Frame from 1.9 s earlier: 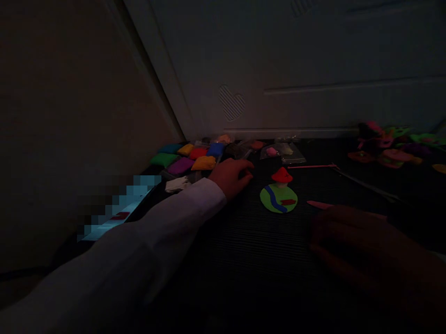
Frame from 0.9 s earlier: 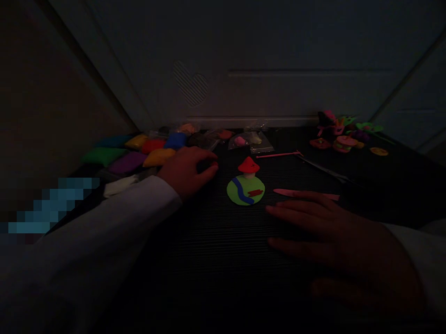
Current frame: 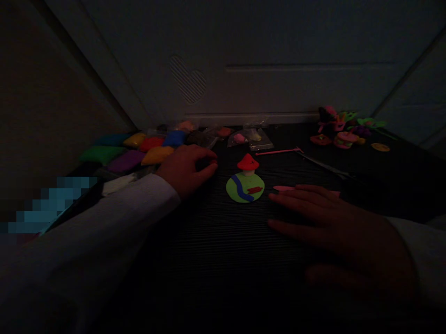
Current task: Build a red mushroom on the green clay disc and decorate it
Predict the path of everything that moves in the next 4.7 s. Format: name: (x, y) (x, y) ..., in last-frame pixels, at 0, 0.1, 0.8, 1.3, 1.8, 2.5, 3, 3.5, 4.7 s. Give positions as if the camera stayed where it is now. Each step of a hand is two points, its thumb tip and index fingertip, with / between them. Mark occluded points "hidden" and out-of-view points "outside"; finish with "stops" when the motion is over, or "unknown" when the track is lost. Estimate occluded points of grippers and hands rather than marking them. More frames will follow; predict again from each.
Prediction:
right hand: (304, 271)/(271, 229) (304, 265)/(272, 221) (311, 277)/(274, 237) (310, 265)/(277, 219) (311, 266)/(279, 222) (309, 284)/(273, 231) (309, 295)/(270, 238) (306, 285)/(270, 233) (305, 270)/(273, 224)

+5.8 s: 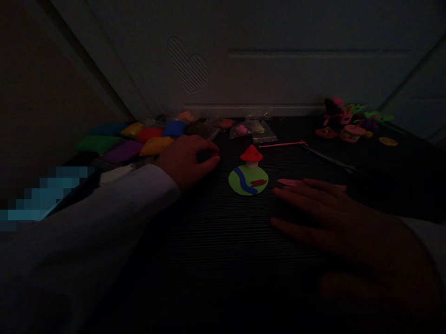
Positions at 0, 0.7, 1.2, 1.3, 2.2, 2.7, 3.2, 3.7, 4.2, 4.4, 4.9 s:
left hand: (219, 158)/(217, 152) (219, 159)/(218, 152) (219, 157)/(218, 151) (219, 158)/(218, 150) (296, 109)/(295, 109) (286, 228)/(290, 199) (297, 250)/(309, 218) (294, 245)/(306, 220) (296, 245)/(307, 216) (294, 243)/(309, 221) (302, 236)/(307, 214)
right hand: (311, 275)/(275, 220) (310, 268)/(276, 217) (307, 261)/(275, 214) (307, 268)/(274, 221) (279, 218)/(276, 216) (317, 215)/(304, 210) (318, 226)/(298, 219) (312, 228)/(298, 214) (315, 229)/(298, 219) stops

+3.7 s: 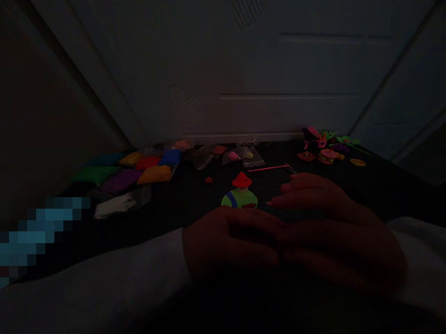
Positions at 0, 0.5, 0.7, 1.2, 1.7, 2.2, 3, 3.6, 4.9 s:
thin brown clay strip: hidden hidden hidden hidden hidden hidden hidden (269, 241) (247, 207)
left hand: (278, 268)/(288, 244) (279, 268)/(289, 239) (278, 267)/(290, 244) (283, 260)/(289, 237) (272, 243)/(269, 231) (257, 237)/(265, 237) (264, 238)/(273, 242) (219, 201)/(219, 198) (225, 205)/(226, 203)
right hand: (292, 251)/(280, 239) (295, 251)/(280, 244) (294, 251)/(279, 244) (294, 250)/(278, 243) (288, 238)/(280, 230) (275, 241)/(267, 236) (283, 241)/(275, 237) (285, 238)/(279, 242) (258, 208)/(254, 203)

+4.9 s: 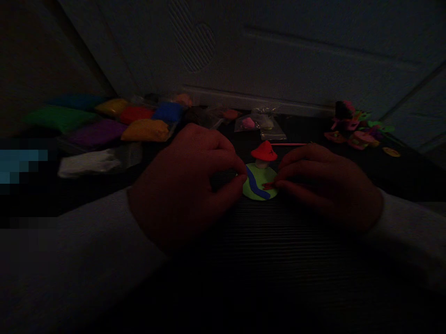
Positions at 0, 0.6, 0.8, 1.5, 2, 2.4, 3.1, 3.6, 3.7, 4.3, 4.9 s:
left hand: (247, 179)/(244, 177) (246, 178)/(244, 176) (247, 179)/(244, 176) (226, 165)/(227, 158) (221, 158)/(224, 146) (228, 153)/(223, 150) (305, 262)/(292, 246) (303, 257)/(290, 237) (304, 257)/(295, 239) (249, 165)/(242, 164) (227, 140)/(219, 141)
right hand: (283, 188)/(276, 182) (283, 186)/(276, 183) (282, 187)/(275, 185) (305, 201)/(288, 198) (313, 237)/(291, 234) (316, 228)/(297, 224) (317, 261)/(301, 255) (316, 256)/(302, 246) (315, 254)/(303, 248) (321, 259)/(318, 265) (306, 253)/(302, 246)

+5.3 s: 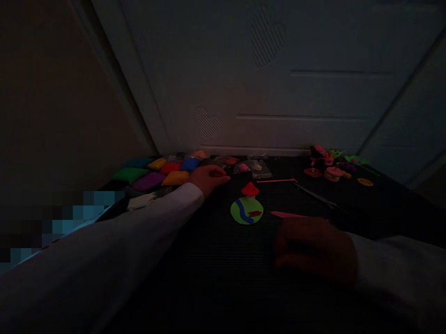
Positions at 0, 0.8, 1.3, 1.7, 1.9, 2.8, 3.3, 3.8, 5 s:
right hand: (277, 263)/(279, 258) (284, 242)/(269, 240) (279, 254)/(280, 252) (291, 252)/(276, 240) (290, 252)/(276, 246) (291, 272)/(275, 264) (296, 284)/(273, 262) (301, 293)/(273, 268) (302, 289)/(271, 260)

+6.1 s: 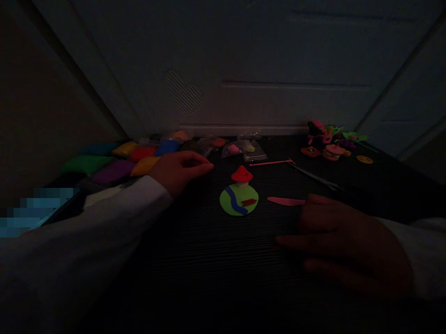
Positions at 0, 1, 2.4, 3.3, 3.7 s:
right hand: (310, 264)/(277, 245) (306, 271)/(275, 247) (314, 309)/(269, 246) (315, 319)/(267, 246) (308, 279)/(272, 224)

